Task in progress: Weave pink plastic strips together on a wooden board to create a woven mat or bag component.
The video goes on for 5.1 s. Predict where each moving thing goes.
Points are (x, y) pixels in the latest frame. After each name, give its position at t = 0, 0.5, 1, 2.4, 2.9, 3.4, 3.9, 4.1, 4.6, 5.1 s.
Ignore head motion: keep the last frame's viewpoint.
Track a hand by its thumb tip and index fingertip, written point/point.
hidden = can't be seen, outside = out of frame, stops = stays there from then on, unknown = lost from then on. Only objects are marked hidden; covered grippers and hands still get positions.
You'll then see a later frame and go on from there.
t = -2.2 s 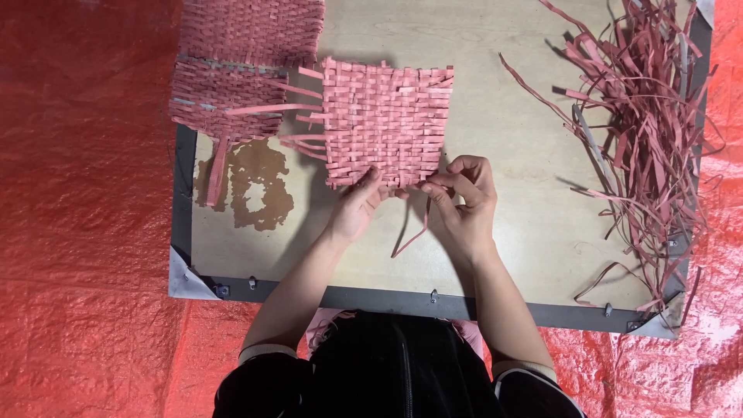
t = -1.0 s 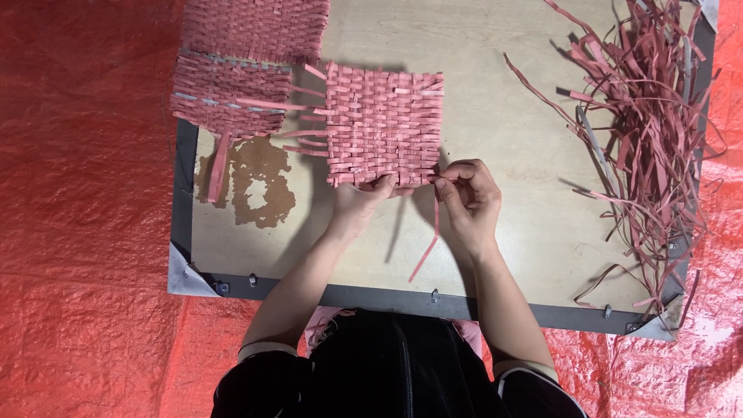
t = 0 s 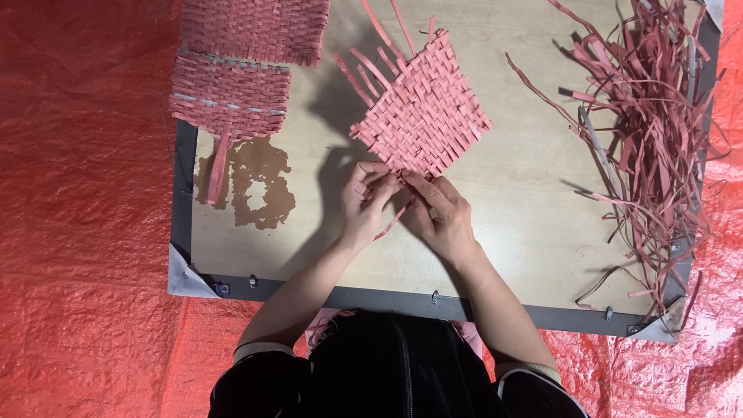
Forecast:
pink woven mat with loose strip ends: (423, 116) (423, 120) (438, 128) (432, 133) (426, 131) (429, 128) (423, 124) (417, 121) stops
right hand: (416, 194)/(407, 176) (419, 200)/(402, 183) (411, 196)/(410, 179) (408, 201)/(397, 182) (406, 205)/(408, 185) (412, 197)/(406, 181) (407, 202)/(414, 194) (411, 199)/(416, 198) (410, 195)/(412, 197) (405, 197)/(407, 200)

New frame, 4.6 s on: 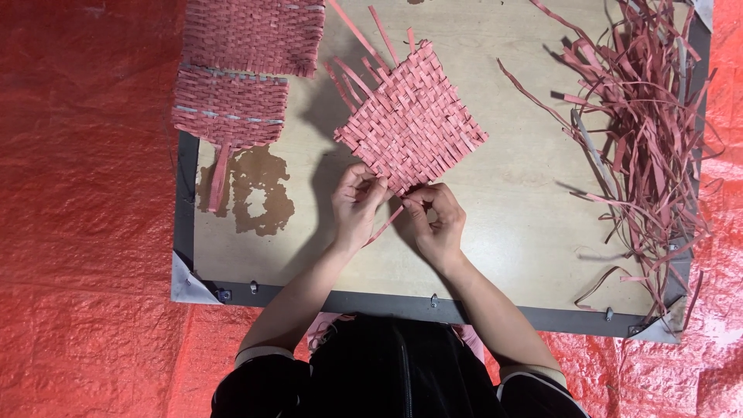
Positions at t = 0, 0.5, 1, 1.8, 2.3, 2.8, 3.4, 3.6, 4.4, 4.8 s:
pink woven mat with loose strip ends: (411, 121) (406, 124) (408, 118) (400, 112) (402, 114) (398, 112) (402, 112) (397, 114) (417, 121) (406, 116)
left hand: (384, 179)/(376, 172) (377, 180)/(366, 174) (381, 178)/(375, 173) (377, 179)/(369, 173) (380, 178)/(371, 172) (375, 176)/(368, 169) (368, 181)/(369, 170) (371, 180)/(370, 168) (373, 174)/(369, 170) (371, 168)/(352, 157)
right hand: (405, 198)/(407, 200) (400, 200)/(402, 203) (404, 195)/(410, 198) (400, 198)/(410, 205) (407, 202)/(423, 205) (409, 196)/(418, 197) (409, 198)/(422, 202) (407, 201)/(422, 203) (401, 203)/(414, 203) (406, 201)/(420, 204)

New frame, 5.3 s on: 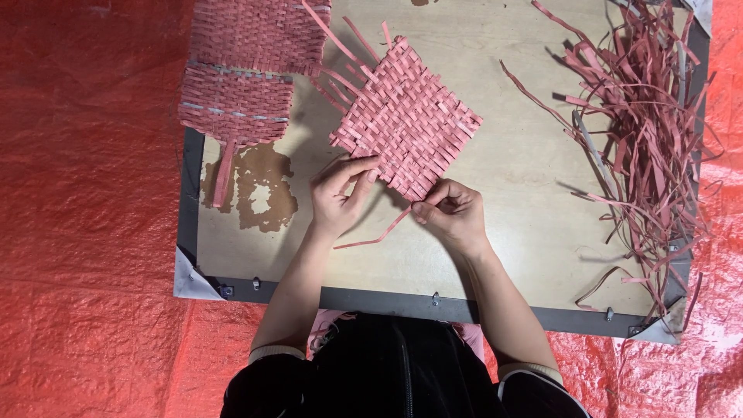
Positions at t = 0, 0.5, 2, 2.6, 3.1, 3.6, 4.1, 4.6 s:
left hand: (374, 172)/(377, 160) (365, 171)/(368, 161) (373, 180)/(362, 156) (377, 184)/(374, 172) (371, 181)/(371, 174) (375, 185)/(373, 173) (366, 170)/(365, 163) (375, 171)/(373, 164)
right hand: (411, 207)/(425, 208) (413, 201)/(423, 204) (413, 205)/(424, 197) (411, 211)/(422, 204) (413, 208)/(425, 201) (411, 211)/(422, 203) (417, 204)/(431, 194) (417, 202)/(424, 192)

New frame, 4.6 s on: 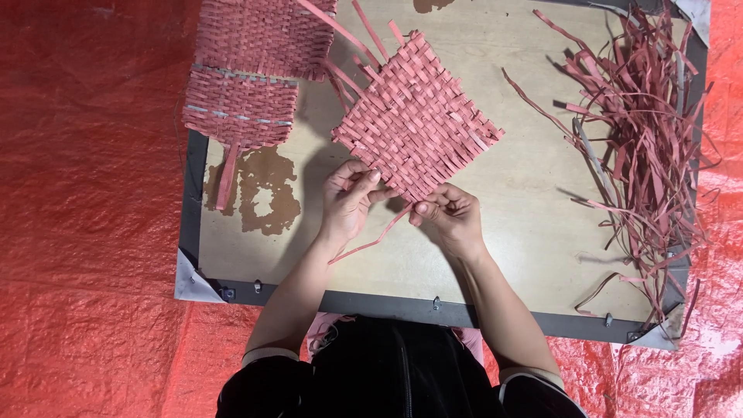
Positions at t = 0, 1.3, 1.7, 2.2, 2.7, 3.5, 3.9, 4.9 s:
pink woven mat with loose strip ends: (416, 121) (402, 123) (405, 125) (400, 124) (405, 127) (403, 126) (406, 126) (403, 117)
left hand: (378, 174)/(375, 168) (363, 165)/(364, 161) (370, 166)/(367, 157) (349, 163)/(359, 171) (356, 162)/(369, 168) (355, 162)/(365, 171) (358, 161)/(365, 174) (378, 165)/(370, 169)
right hand: (418, 206)/(426, 196) (435, 195)/(429, 180) (431, 192)/(434, 182) (437, 185)/(435, 179) (429, 194)/(433, 182) (438, 197)/(423, 186) (426, 187)/(423, 184) (434, 179)/(431, 169)

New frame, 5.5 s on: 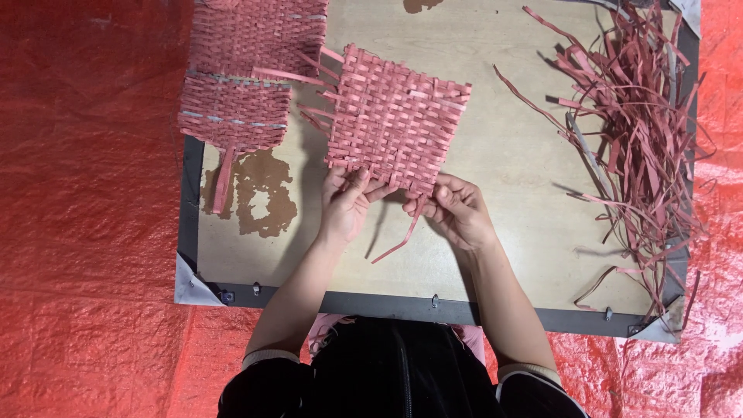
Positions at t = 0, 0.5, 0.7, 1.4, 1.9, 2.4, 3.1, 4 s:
pink woven mat with loose strip ends: (395, 123) (389, 120) (390, 122) (399, 124) (411, 133) (398, 124) (427, 142) (428, 147)
left hand: (367, 167)/(360, 165) (377, 173)/(359, 155) (378, 175)/(361, 156) (382, 177)/(369, 155) (387, 184)/(374, 159) (384, 182)/(366, 154) (382, 185)/(395, 197) (393, 197)/(405, 198)
right hand: (439, 191)/(424, 178) (419, 194)/(415, 185) (415, 195)/(417, 185) (423, 192)/(422, 187) (416, 211)/(416, 188) (400, 195)/(437, 164) (411, 202)/(404, 194) (407, 205)/(415, 205)

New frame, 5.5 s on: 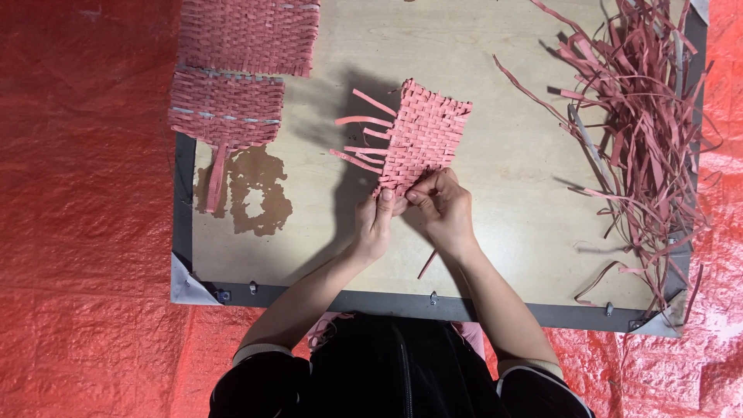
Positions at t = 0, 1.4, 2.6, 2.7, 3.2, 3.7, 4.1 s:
left hand: (387, 190)/(399, 209) (374, 180)/(386, 193) (380, 172)/(393, 195) (379, 172)/(393, 192) (384, 180)/(400, 195) (380, 176)/(396, 186) (386, 183)/(401, 183)

